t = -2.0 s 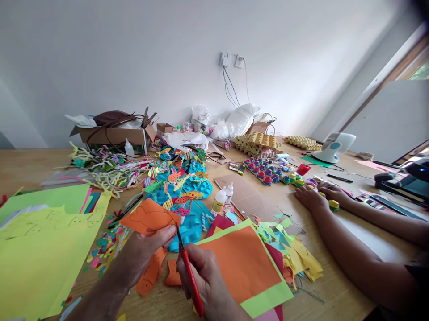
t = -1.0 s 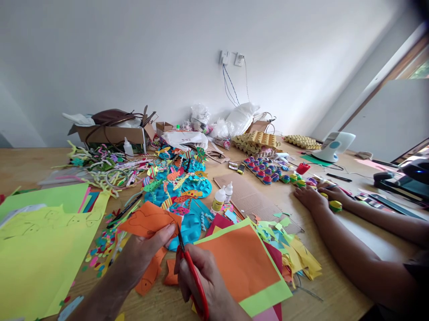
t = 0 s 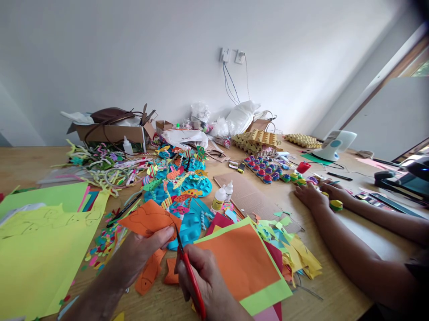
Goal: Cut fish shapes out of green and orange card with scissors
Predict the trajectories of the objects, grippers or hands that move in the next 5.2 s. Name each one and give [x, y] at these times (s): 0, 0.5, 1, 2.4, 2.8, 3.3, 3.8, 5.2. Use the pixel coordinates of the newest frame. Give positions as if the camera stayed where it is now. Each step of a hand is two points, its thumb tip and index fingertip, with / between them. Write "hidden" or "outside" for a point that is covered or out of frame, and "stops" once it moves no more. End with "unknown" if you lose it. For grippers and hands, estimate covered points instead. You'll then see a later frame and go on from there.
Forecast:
orange card piece with fish outline: [151, 219] [151, 219] [154, 220] [154, 220] [155, 220] [155, 221] [156, 220] [166, 226]
left hand: [174, 226]/[170, 231] [173, 227]/[164, 238] [175, 227]/[172, 228] [171, 229]/[169, 239] [171, 225]/[168, 232] [170, 227]/[167, 237] [173, 223]/[172, 225] [183, 225]/[173, 241]
right hand: [174, 260]/[186, 283] [177, 258]/[186, 283] [177, 256]/[188, 280] [176, 259]/[187, 282] [177, 257]/[186, 281] [177, 258]/[188, 282] [176, 256]/[185, 280] [188, 250]/[169, 272]

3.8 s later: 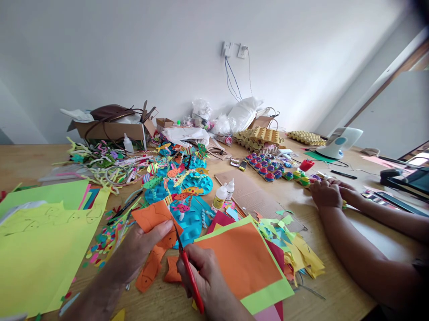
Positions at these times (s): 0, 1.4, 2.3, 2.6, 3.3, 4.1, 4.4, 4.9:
red-handled scissors: [187, 264] [195, 262] [196, 263] [196, 264] [193, 262] stops
orange card piece with fish outline: [156, 218] [166, 225] [167, 225] [167, 225] [164, 224] stops
left hand: [173, 222]/[172, 224] [183, 224]/[173, 240] [182, 226]/[178, 235] [179, 226]/[175, 238] [178, 227]/[175, 237] [179, 230]/[178, 236] [178, 230]/[178, 231] [176, 227]/[176, 231]
right hand: [176, 255]/[186, 280] [188, 250]/[169, 271] [188, 250]/[172, 273] [188, 252]/[177, 276] [187, 254]/[183, 277] [178, 255]/[183, 279] [180, 255]/[183, 280] [180, 258]/[186, 281]

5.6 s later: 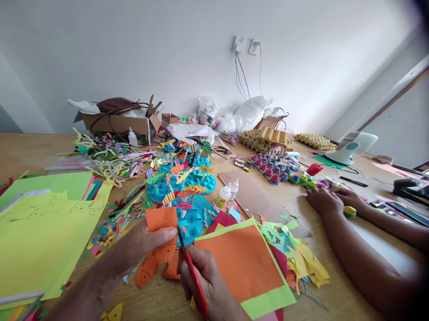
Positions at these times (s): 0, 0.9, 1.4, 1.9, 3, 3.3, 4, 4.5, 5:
red-handled scissors: [190, 266] [187, 270] [194, 262] [195, 259] [221, 244] [221, 249] [189, 268] stops
orange card piece with fish outline: [163, 224] [158, 227] [172, 215] [179, 206] [194, 225] [185, 216] [178, 217] stops
left hand: [178, 229]/[177, 231] [169, 235]/[169, 238] [180, 232]/[174, 241] [181, 217]/[168, 235] [193, 234]/[187, 249] [182, 223]/[179, 226] [171, 224]/[174, 229] [170, 224]/[174, 230] [171, 227]/[174, 232]
right hand: [178, 258]/[187, 287] [175, 264]/[189, 287] [187, 252]/[186, 276] [189, 248]/[185, 272] [202, 234]/[207, 235] [208, 238]/[203, 247] [173, 261]/[183, 286] stops

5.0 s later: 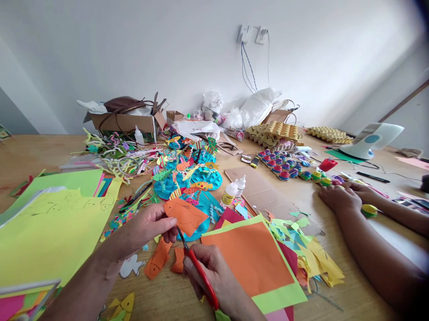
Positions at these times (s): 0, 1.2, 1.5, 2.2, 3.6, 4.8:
red-handled scissors: [196, 263] [194, 265] [194, 264] [195, 262] [194, 263] [225, 231]
left hand: [178, 222]/[181, 228] [176, 219]/[176, 227] [177, 220]/[179, 226] [178, 218]/[180, 225] [178, 217]/[179, 224] [196, 235]/[201, 225]
right hand: [181, 259]/[192, 279] [180, 263]/[194, 282] [180, 264]/[191, 282] [184, 254]/[192, 280] [180, 256]/[192, 277] [206, 231]/[209, 232]

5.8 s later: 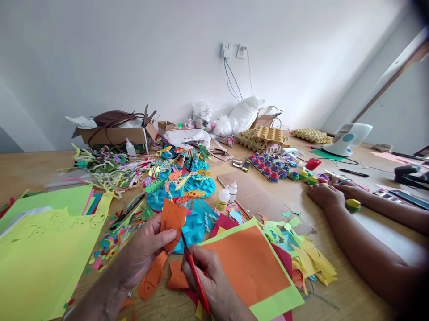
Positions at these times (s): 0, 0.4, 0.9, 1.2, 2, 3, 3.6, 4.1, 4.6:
orange card piece with fish outline: [172, 223] [173, 225] [171, 227] [171, 227] [173, 230] [173, 231] [171, 233] [172, 231] [171, 235]
left hand: [183, 231]/[181, 230] [185, 229]/[184, 232] [183, 227]/[184, 234] [182, 228]/[182, 236] [185, 231]/[184, 238] [181, 228]/[180, 238] [183, 231]/[181, 241] [181, 228]/[183, 233] [182, 230]/[182, 236]
right hand: [178, 259]/[194, 278] [179, 257]/[187, 279] [184, 258]/[185, 278] [186, 259]/[186, 279] [185, 259]/[188, 278] [179, 260]/[189, 280] [178, 261]/[192, 279] stops

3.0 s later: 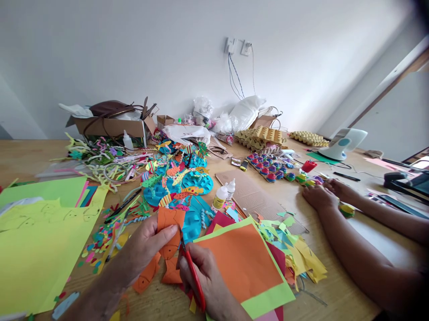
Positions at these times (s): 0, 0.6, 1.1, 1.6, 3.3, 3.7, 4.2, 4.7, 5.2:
red-handled scissors: [190, 262] [189, 264] [189, 263] [189, 264] [185, 267] [188, 266] [199, 282] stops
orange card piece with fish outline: [171, 227] [169, 229] [170, 227] [169, 231] [163, 236] [167, 241] [185, 241] stops
left hand: [179, 225]/[178, 234] [181, 227]/[179, 238] [179, 224]/[181, 230] [180, 226]/[180, 232] [173, 221]/[171, 230] [180, 220]/[175, 226] [181, 225]/[181, 235] stops
right hand: [176, 256]/[185, 276] [175, 256]/[189, 275] [176, 255]/[188, 275] [178, 257]/[190, 275] [177, 261]/[191, 278] [175, 262]/[184, 278] [186, 250]/[178, 276] [181, 251]/[180, 278] [186, 250]/[181, 274]

